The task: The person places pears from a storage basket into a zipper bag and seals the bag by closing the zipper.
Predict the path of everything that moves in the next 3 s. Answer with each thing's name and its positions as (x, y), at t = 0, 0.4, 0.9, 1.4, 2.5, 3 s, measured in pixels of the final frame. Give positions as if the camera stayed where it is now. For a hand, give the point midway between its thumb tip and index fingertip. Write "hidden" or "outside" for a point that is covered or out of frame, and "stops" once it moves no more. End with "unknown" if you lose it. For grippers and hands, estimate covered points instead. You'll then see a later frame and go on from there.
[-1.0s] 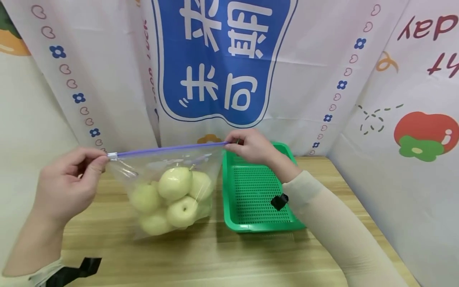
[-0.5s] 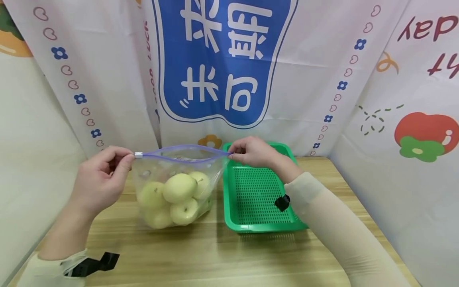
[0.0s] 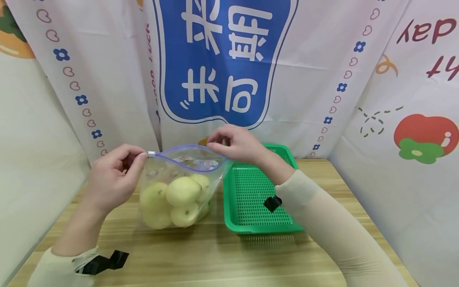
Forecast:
clear zipper bag of pears: (179, 192) (182, 194) (182, 194) (176, 193) hidden (169, 201)
left hand: (141, 159) (149, 157) (144, 158) (129, 160) unknown
right hand: (203, 147) (163, 154) (168, 157) (205, 156) (228, 146) (228, 146)

